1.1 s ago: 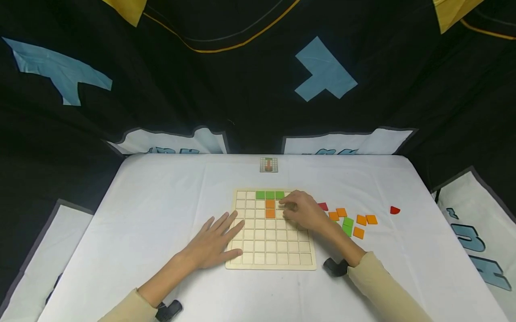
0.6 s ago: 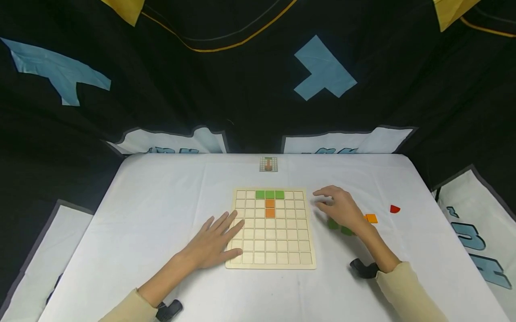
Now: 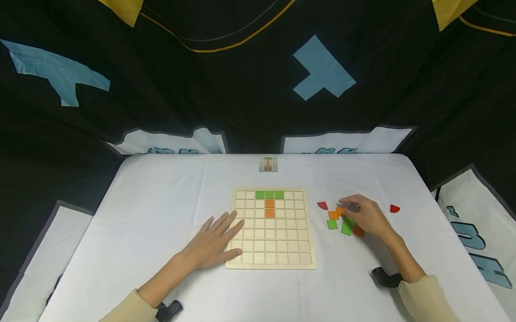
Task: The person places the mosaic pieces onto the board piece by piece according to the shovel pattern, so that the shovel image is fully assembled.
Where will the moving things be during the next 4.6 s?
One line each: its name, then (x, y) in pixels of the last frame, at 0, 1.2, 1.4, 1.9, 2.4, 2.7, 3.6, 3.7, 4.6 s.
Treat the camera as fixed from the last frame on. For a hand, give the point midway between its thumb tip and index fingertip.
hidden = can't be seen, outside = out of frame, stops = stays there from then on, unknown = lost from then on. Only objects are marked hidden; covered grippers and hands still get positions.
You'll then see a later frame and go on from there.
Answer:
orange square tile: (340, 211) (340, 210) (340, 210) (330, 204) (304, 209) (290, 213) (272, 223) stops
right hand: (334, 206) (332, 209) (332, 209) (321, 204) (297, 209) (283, 213) (264, 223) (263, 223) (267, 220)

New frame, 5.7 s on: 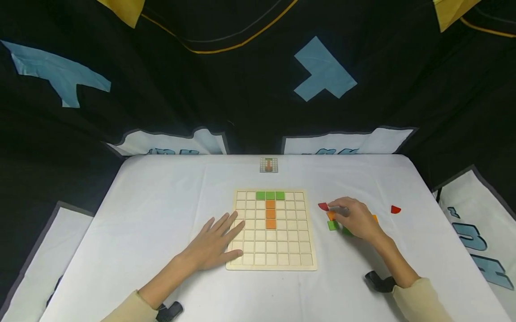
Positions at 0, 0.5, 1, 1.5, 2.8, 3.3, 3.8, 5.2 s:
orange square tile: (331, 216) (332, 217) (333, 216) (334, 216) (283, 230) (275, 235) stops
right hand: (324, 211) (326, 216) (327, 215) (328, 215) (278, 229) (271, 234) (267, 235) (324, 221)

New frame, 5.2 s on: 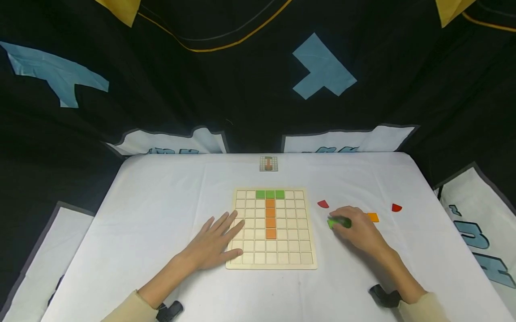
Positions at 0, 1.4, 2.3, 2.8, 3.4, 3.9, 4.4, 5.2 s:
orange square tile: (373, 217) (373, 218) (332, 214) (301, 222) (285, 232) stops
right hand: (324, 220) (363, 218) (323, 214) (291, 221) (276, 231) (273, 233) (274, 233) (318, 215)

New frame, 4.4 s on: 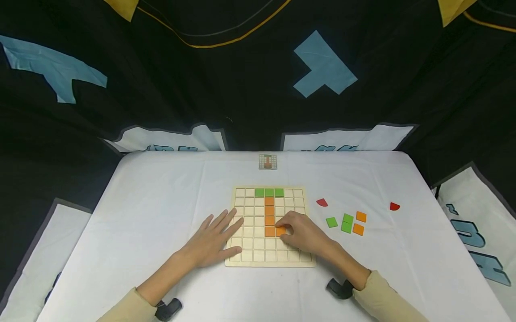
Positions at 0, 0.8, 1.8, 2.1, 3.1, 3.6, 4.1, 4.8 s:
orange square tile: (361, 216) hidden (362, 216) (362, 216) (338, 212) (302, 216) (271, 226) (263, 231)
right hand: (273, 231) (317, 214) (349, 215) (353, 216) (330, 210) (293, 215) (264, 225) (256, 231)

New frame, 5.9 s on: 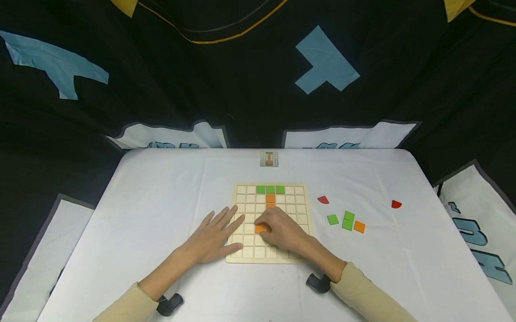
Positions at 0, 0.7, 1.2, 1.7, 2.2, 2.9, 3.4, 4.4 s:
orange square tile: (360, 227) (360, 227) (360, 227) (359, 227) (359, 226) (359, 225) (347, 221) (292, 230)
right hand: (254, 228) (280, 217) (312, 211) (344, 217) (355, 226) (353, 224) (341, 221) (285, 230)

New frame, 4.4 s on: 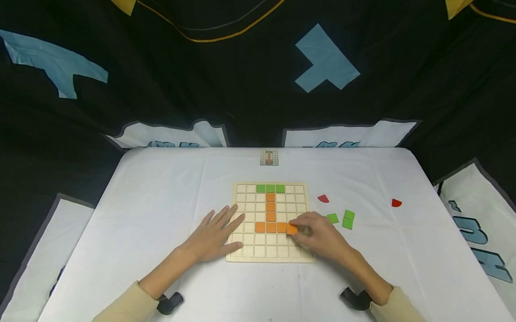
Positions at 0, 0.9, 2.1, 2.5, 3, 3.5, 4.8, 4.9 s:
orange square tile: (292, 229) (276, 240) (271, 239) stops
right hand: (286, 229) (270, 239) (266, 239) (266, 238) (292, 227) (328, 218) stops

